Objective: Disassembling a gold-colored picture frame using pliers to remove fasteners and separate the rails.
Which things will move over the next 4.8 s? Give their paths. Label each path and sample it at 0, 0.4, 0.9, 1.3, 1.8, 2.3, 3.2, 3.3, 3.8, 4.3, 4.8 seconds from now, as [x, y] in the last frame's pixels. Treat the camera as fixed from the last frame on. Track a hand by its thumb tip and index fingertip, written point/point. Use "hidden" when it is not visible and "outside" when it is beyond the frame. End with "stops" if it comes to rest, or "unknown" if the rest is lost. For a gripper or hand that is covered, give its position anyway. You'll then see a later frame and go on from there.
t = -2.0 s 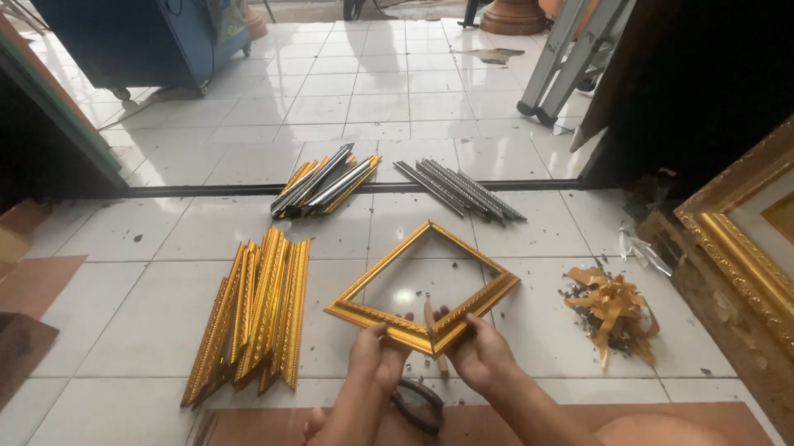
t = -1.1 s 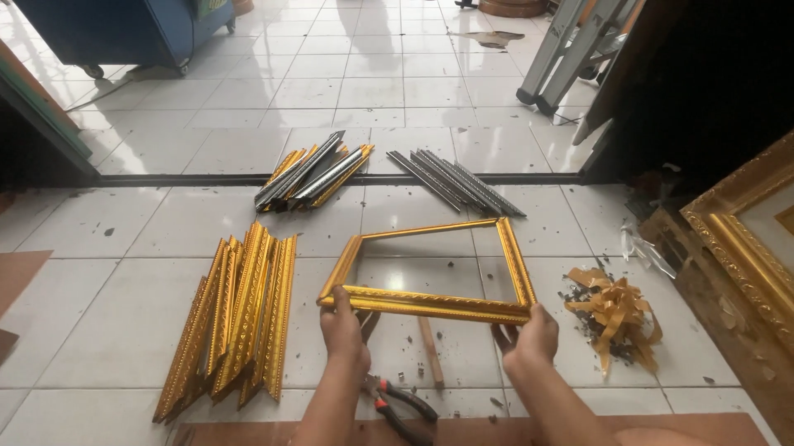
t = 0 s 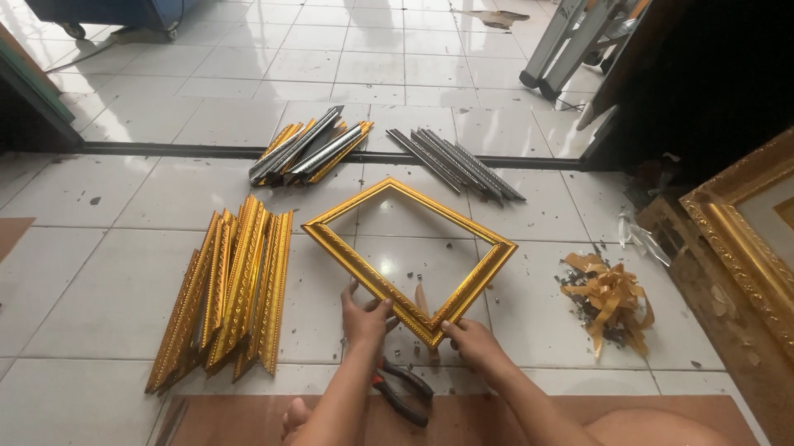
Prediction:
gold picture frame (L-shaped section): [360, 268] [357, 273] [340, 261] [344, 261] [345, 261] [352, 272] [356, 226] [392, 210] [445, 214] [464, 230] [459, 226]
long gold frame rail: [452, 213] [449, 209] [449, 216] [445, 214] [445, 216] [461, 223] [467, 279] [460, 294] [389, 265] [370, 278] [368, 282]
short gold frame rail: [474, 287] [477, 283] [486, 271] [486, 264] [489, 266] [491, 272] [355, 299] [342, 287] [332, 217] [347, 207] [345, 208]
left hand: [388, 303]/[358, 282] [384, 305]/[353, 287] [384, 305]/[369, 272] [415, 287]/[399, 310] [415, 283]/[403, 311] [416, 322]/[411, 320] [419, 314]/[400, 319] [391, 326]/[385, 318] [348, 273]/[361, 274] [409, 315]/[403, 307] [402, 331]/[394, 318]
right hand: [449, 324]/[442, 335] [453, 309]/[481, 301] [432, 298]/[453, 317] [433, 297]/[458, 315] [438, 299]/[455, 314] [426, 287]/[432, 299] [455, 299]/[438, 300] [468, 284]/[458, 278] [475, 296]/[469, 296] [467, 309]/[459, 319] [459, 312]/[456, 317]

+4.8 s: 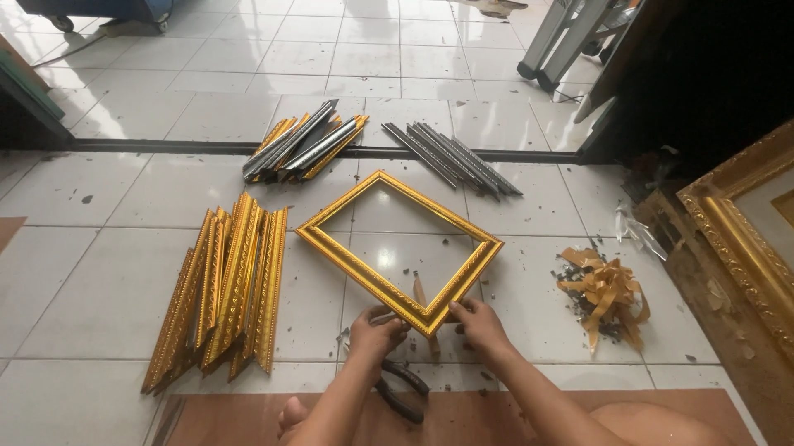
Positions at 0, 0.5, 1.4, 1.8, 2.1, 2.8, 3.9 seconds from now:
gold picture frame (L-shaped section): [454, 219] [442, 215] [445, 213] [449, 208] [454, 229] [445, 257] [372, 252]
long gold frame rail: [363, 275] [360, 283] [354, 276] [356, 274] [350, 287] [346, 302] [389, 298]
short gold frame rail: [339, 202] [325, 210] [333, 202] [334, 198] [331, 222] [328, 225] [348, 253]
left hand: [397, 324]/[390, 311] [401, 324]/[392, 316] [416, 278]/[401, 311] [413, 276]/[402, 287] [395, 290]/[349, 295] [381, 311]/[373, 320] [420, 316]/[414, 322]
right hand: [454, 305]/[451, 309] [454, 304]/[456, 303] [422, 282]/[443, 303] [426, 278]/[444, 298] [423, 273]/[434, 306] [451, 307]/[444, 308] [420, 308]/[424, 313]

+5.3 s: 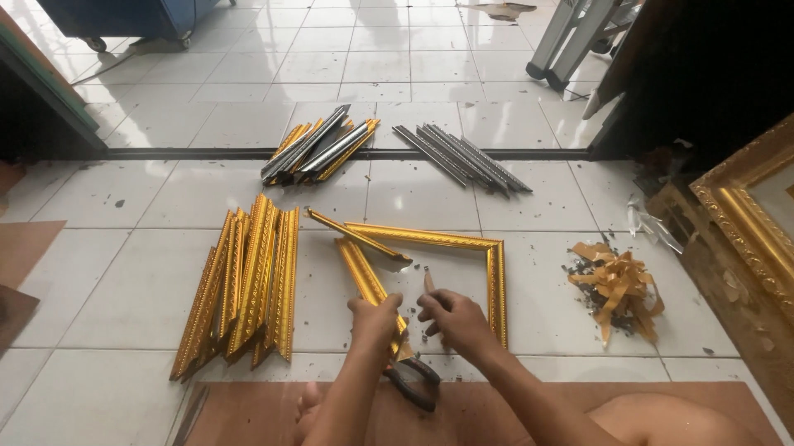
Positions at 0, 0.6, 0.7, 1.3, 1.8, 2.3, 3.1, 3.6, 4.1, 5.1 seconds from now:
long gold frame rail: [372, 291] [359, 272] [357, 269] [368, 267] [390, 277] [427, 296] [375, 272] [373, 299] stops
pliers with black and red handles: [412, 377] [412, 377] [412, 377] [412, 377] [412, 377] [412, 377] [393, 356] [444, 306] [458, 289] [453, 284]
left hand: [393, 297]/[371, 300] [370, 276]/[349, 261] [376, 274]/[361, 263] [380, 271]/[372, 272] [392, 283]/[386, 278] [435, 307]/[426, 289] [390, 267]/[377, 270] [387, 305]/[381, 283] [387, 306]/[382, 280] [394, 299]/[381, 274]
right hand: [425, 301]/[422, 305] [428, 303]/[409, 325] [417, 299]/[403, 317] [423, 301]/[418, 300] [448, 281]/[452, 281] [617, 269]/[613, 248] [405, 391]/[411, 370] [444, 318]/[452, 326] [461, 295]/[447, 302] [448, 315]/[451, 311]

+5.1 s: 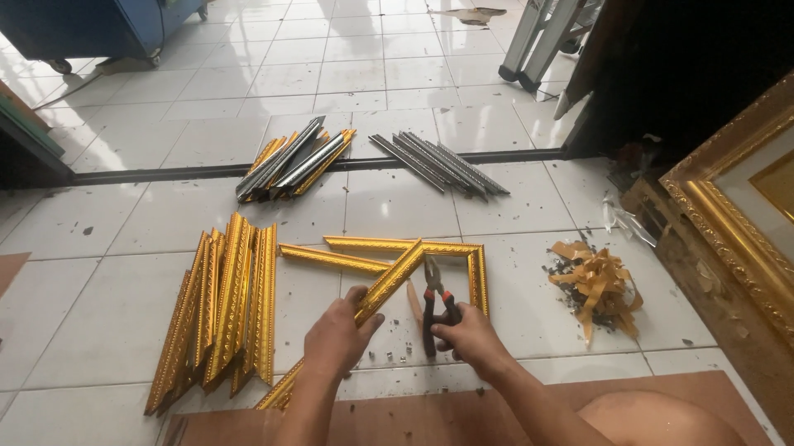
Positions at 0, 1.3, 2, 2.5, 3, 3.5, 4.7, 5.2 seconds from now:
long gold frame rail: [357, 317] [375, 325] [377, 329] [374, 327] [381, 328] [348, 320] [415, 349] [396, 322]
pliers with black and red handles: [437, 297] [445, 307] [440, 305] [438, 339] [437, 347] stops
left hand: [378, 317]/[364, 292] [395, 328]/[382, 298] [399, 330]/[388, 304] [392, 331]/[383, 304] [406, 334]/[395, 308] [354, 287]/[367, 302] [426, 315]/[445, 345] [418, 317]/[402, 311]
right hand: [434, 329]/[437, 325] [442, 310]/[432, 316] [448, 310]/[425, 319] [444, 329]/[443, 346] [459, 276]/[458, 278] [450, 282]/[445, 286] [470, 281]/[470, 278] [519, 274]/[529, 261]

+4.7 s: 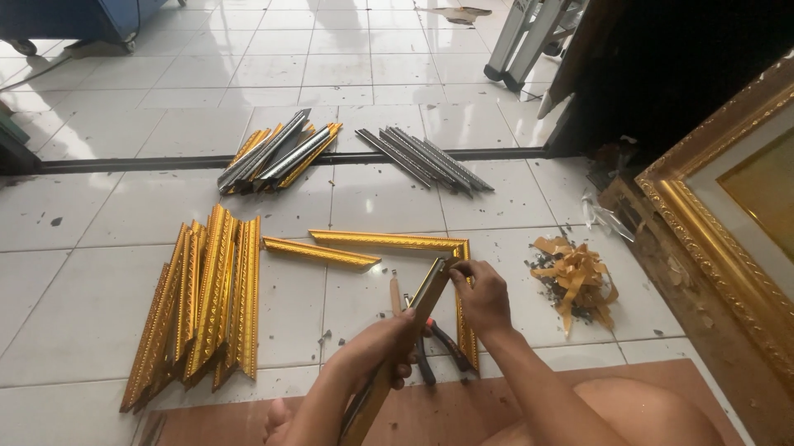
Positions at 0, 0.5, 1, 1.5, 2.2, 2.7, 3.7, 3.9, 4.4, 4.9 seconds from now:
long gold frame rail: [399, 341] [382, 314] [389, 308] [404, 312] [328, 286] [325, 287] [344, 308] [333, 308] [347, 315] [346, 301]
left hand: [411, 307]/[430, 336] [403, 309]/[387, 303] [406, 317]/[399, 275] [426, 318]/[418, 292] [316, 277]/[320, 262] [307, 281]/[313, 265] [325, 269]/[359, 276] [307, 270]/[345, 274] [348, 282]/[364, 297] [322, 278]/[352, 278]
right hand: [454, 274]/[454, 271] [501, 267]/[511, 254] [467, 263]/[466, 267] [507, 242]/[491, 244] [404, 322]/[388, 333] [402, 323]/[396, 324] [380, 339]/[381, 353] [385, 332]/[384, 344] [514, 224]/[511, 228] [456, 262]/[449, 272]

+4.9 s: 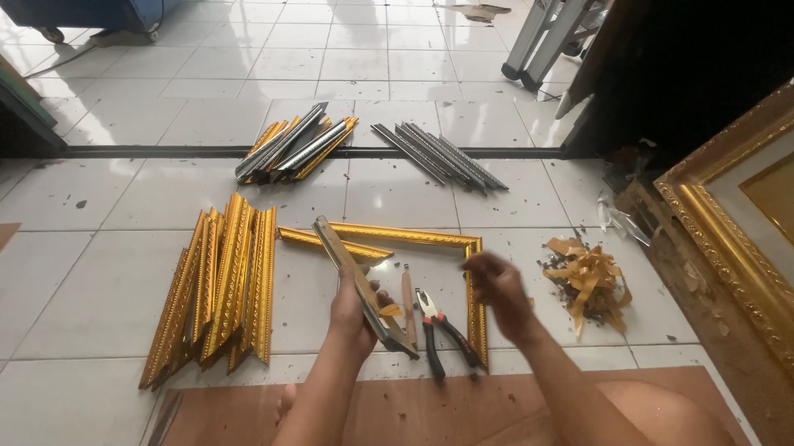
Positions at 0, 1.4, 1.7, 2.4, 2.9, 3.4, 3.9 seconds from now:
long gold frame rail: [361, 290] [378, 293] [381, 294] [377, 272] [268, 244] [236, 255] [234, 272]
left hand: [338, 267]/[365, 269] [374, 267]/[387, 273] [379, 266]/[394, 275] [387, 256]/[370, 257] [175, 256]/[169, 264] [219, 269]/[212, 272] [337, 260]/[336, 286]
right hand: [469, 257]/[461, 267] [567, 309]/[584, 249] [619, 270]/[607, 266] [521, 250]/[509, 254] [257, 273]/[276, 264] [239, 285]/[250, 274] [428, 287]/[435, 285]

